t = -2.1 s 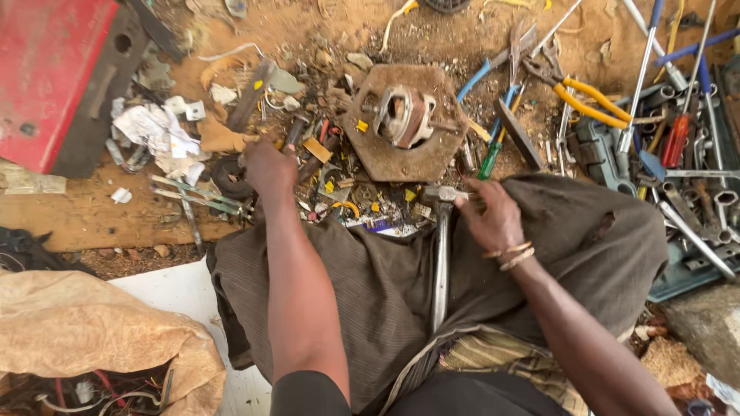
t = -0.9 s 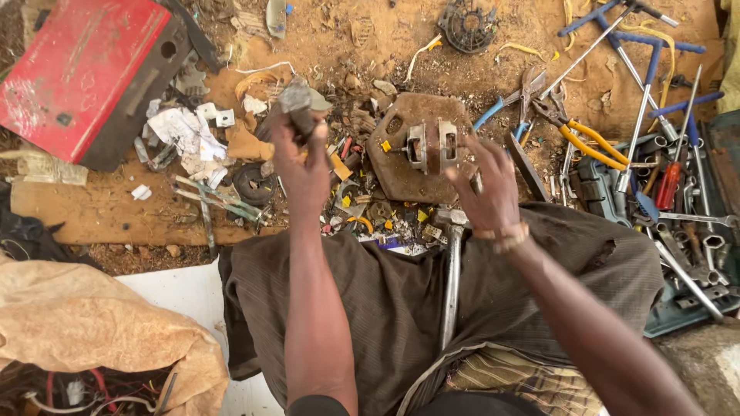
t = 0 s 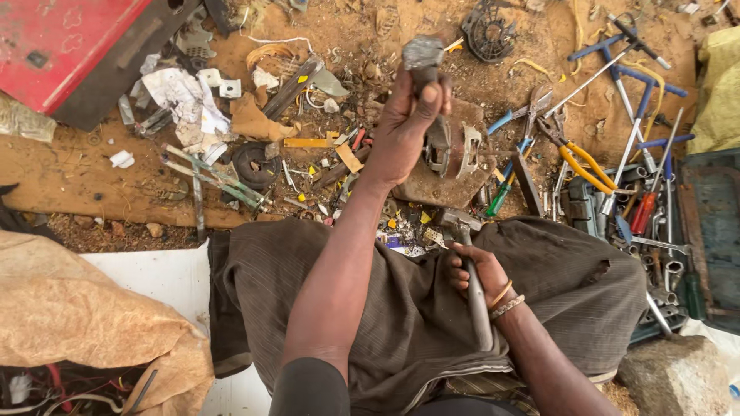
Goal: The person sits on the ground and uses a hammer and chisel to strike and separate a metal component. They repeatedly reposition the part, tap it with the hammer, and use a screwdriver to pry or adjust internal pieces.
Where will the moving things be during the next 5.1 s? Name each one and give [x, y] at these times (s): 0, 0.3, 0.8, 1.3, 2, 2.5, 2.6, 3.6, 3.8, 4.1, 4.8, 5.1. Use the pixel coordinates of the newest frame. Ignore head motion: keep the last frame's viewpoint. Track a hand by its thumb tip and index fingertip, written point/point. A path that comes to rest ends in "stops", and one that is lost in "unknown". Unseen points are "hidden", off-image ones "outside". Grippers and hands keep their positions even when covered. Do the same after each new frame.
steel-handled hammer: [472, 272] [475, 277] [572, 199] [586, 135] [640, 134] [602, 321] [593, 331] [575, 354] [561, 352] [529, 349] [497, 355] [493, 358]
flat steel chisel: [424, 87] [433, 91] [460, 97] [442, 89] [476, 119] [418, 142] [417, 182] [448, 237] [450, 237] [448, 229] [433, 225] [431, 227]
left hand: [431, 97]/[440, 68] [438, 100]/[445, 61] [464, 121]/[468, 77] [452, 116]/[460, 83] [478, 132]/[496, 106] [439, 162]/[444, 140] [432, 179]/[445, 167] [457, 240]/[457, 226] [458, 233]/[460, 221] [436, 227]/[458, 212] [439, 222]/[448, 209] [441, 224]/[451, 210]
right hand: [459, 244]/[456, 252] [460, 250]/[458, 252] [543, 226]/[565, 191] [589, 141]/[616, 90] [597, 180]/[618, 147] [560, 335]/[569, 307] [555, 339]/[559, 313] [540, 362]/[545, 331] [532, 351]/[533, 326] [498, 347]/[503, 323] [473, 362]/[486, 325] [471, 367]/[481, 326]

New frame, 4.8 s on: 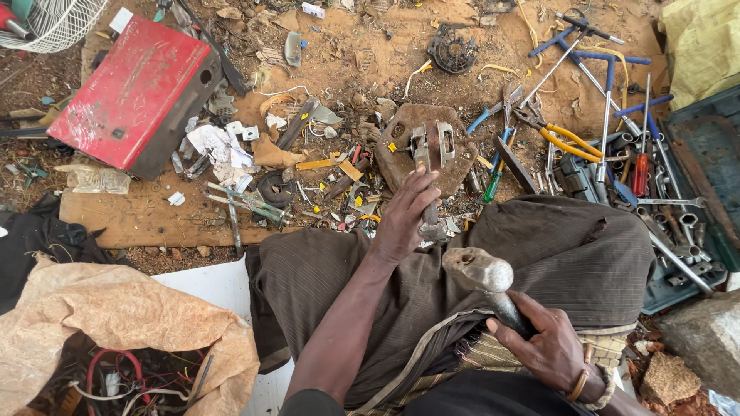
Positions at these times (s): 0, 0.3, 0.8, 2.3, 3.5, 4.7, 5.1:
steel-handled hammer: [504, 306] [500, 308] [500, 308] [544, 286] [528, 292] [531, 306] [526, 300]
flat steel chisel: [430, 208] [429, 209] [430, 210] [413, 183] [419, 147] [499, 191] [481, 189]
left hand: [436, 205]/[439, 190] [438, 206]/[440, 189] [440, 206]/[441, 190] [425, 192]/[426, 176] [439, 174]/[430, 114] [545, 237]/[553, 215] [516, 236]/[530, 213]
right hand: [489, 323]/[499, 292] [487, 328]/[494, 293] [484, 327]/[495, 293] [535, 303]/[556, 289] [518, 298]/[515, 301] [505, 283]/[506, 293] [507, 285]/[506, 291]

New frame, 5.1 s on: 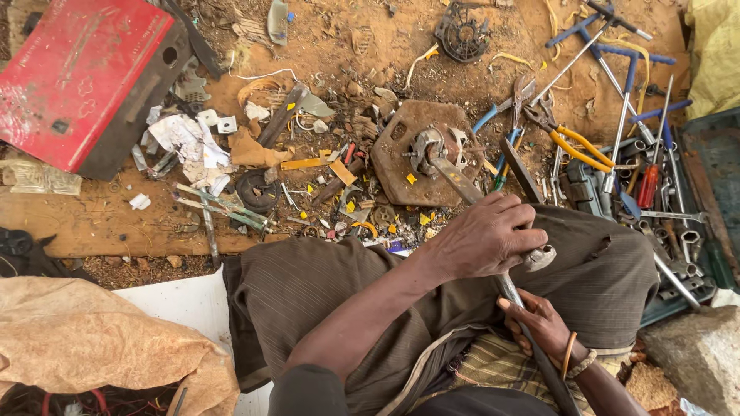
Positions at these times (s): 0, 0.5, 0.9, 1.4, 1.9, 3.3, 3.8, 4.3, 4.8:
steel-handled hammer: [520, 318] [520, 312] [522, 313] [524, 313] [521, 311] [528, 281] [692, 161] [596, 276] [553, 276]
flat steel chisel: [486, 208] [480, 185] [464, 127] [432, 131] [429, 138] [466, 125] [476, 126] [403, 103] [432, 106]
left hand: [520, 262]/[539, 242] [527, 184]/[495, 191] [487, 136]/[472, 121] [448, 146]/[448, 129] [449, 146]/[448, 136] [469, 139]/[478, 117] [486, 145]/[488, 113] [425, 111]/[425, 102] [460, 111]/[459, 109]
right hand: [502, 302]/[499, 306] [502, 300]/[503, 308] [503, 300]/[505, 307] [504, 298]/[505, 303] [505, 298]/[504, 302] [512, 278]/[516, 288] [630, 238]/[627, 216] [587, 287]/[578, 291] [544, 275]/[541, 285]

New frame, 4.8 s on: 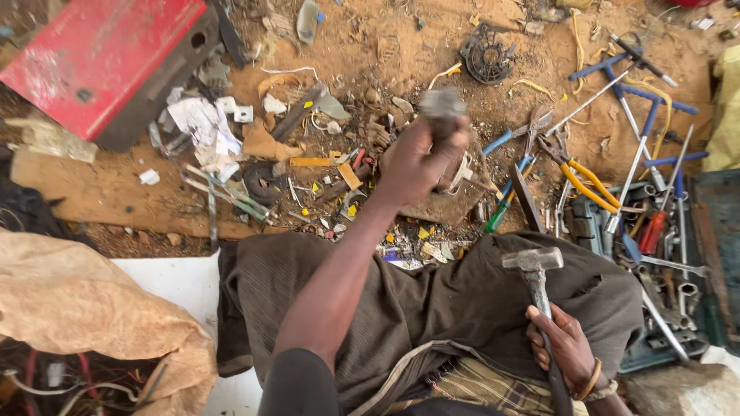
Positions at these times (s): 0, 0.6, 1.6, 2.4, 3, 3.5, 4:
steel-handled hammer: [541, 310] [542, 316] [542, 314] [549, 312] [697, 164] [577, 297] [567, 288]
flat steel chisel: [442, 127] [546, 152] [540, 133] [538, 122] [546, 124] [439, 82] [409, 126]
left hand: [469, 137]/[468, 134] [576, 145]/[560, 144] [567, 123]/[552, 125] [562, 119]/[547, 106] [566, 129]/[553, 108] [474, 71]/[463, 106] [423, 102]/[429, 134]
right hand: [532, 308]/[528, 317] [525, 308]/[523, 316] [524, 308]/[519, 314] [530, 308]/[529, 312] [652, 187]/[661, 180] [546, 298]/[553, 297] [529, 292]/[538, 292]

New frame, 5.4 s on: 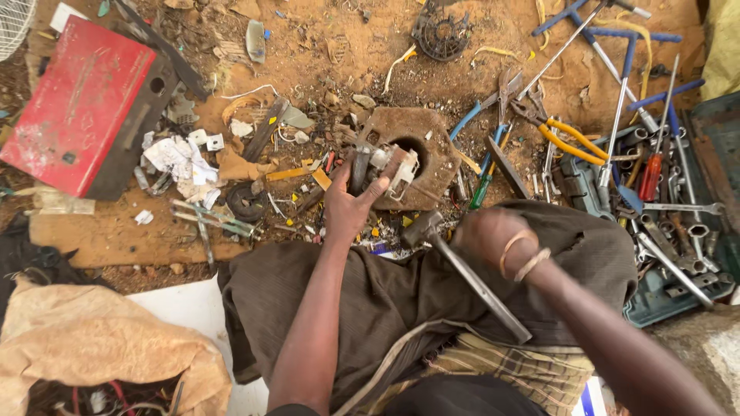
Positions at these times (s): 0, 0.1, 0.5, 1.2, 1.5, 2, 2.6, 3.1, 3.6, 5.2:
steel-handled hammer: [462, 269] [462, 269] [462, 269] [462, 269] [462, 269] [462, 269] [462, 269] [462, 269] [468, 282] [725, 308]
flat steel chisel: [360, 171] [362, 171] [367, 166] [371, 149] [381, 147] [365, 150] [348, 148] [346, 148] [501, 196] [500, 166]
small rusty electric motor: [394, 169] [396, 167] [398, 164] [386, 160] [396, 162] [399, 167] [410, 148] [406, 158] stops
left hand: [388, 181]/[356, 155] [389, 184]/[365, 158] [389, 178]/[371, 145] [403, 166]/[375, 121] [415, 163]/[384, 119] [396, 170]/[377, 144] [355, 149]/[359, 140] [344, 149]/[360, 142] [535, 210]/[527, 194] [548, 163]/[529, 155]
right hand: [456, 230]/[464, 228] [462, 178]/[463, 178] [444, 134]/[435, 119] [309, 147]/[303, 84] [442, 208]/[456, 154] [392, 199]/[444, 148] [409, 182]/[443, 115] [449, 238]/[464, 225] [454, 256]/[445, 258] [720, 312]/[727, 279]

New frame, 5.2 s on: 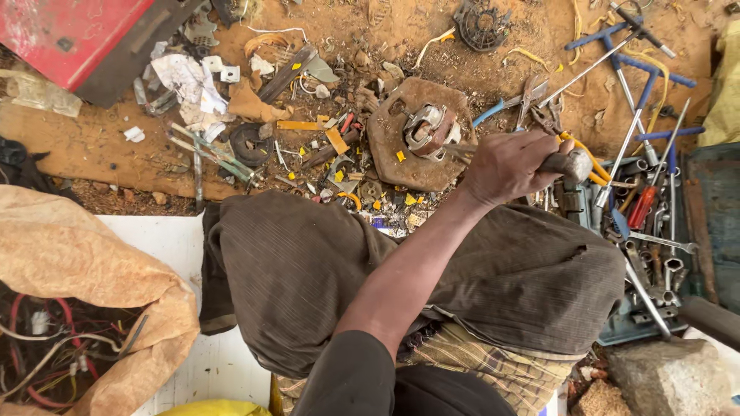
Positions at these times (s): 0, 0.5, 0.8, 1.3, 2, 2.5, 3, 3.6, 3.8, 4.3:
steel-handled hammer: [711, 321] [559, 309] [516, 298] [495, 290] [492, 287] [493, 298] [492, 295] [458, 286] [437, 271] [444, 245]
flat steel chisel: [520, 158] [518, 201] [439, 172] [372, 146] [398, 145] [508, 193] [503, 184] [374, 89] [331, 108] [327, 128]
left hand: [569, 163]/[550, 153] [545, 207]/[530, 198] [493, 179]/[500, 174] [432, 150]/[431, 109] [448, 143]/[449, 140] [543, 231]/[559, 237] [540, 228]/[553, 222] [392, 92]/[385, 84] [350, 99]/[336, 100] [431, 178]/[425, 99]
right hand: [699, 328]/[707, 302] [523, 315]/[533, 295] [498, 306]/[499, 290] [481, 304]/[476, 285] [481, 304]/[475, 282] [484, 299]/[476, 282] [483, 301]/[477, 281] [446, 283]/[437, 273] [426, 272]/[431, 272] [456, 271]/[465, 257]

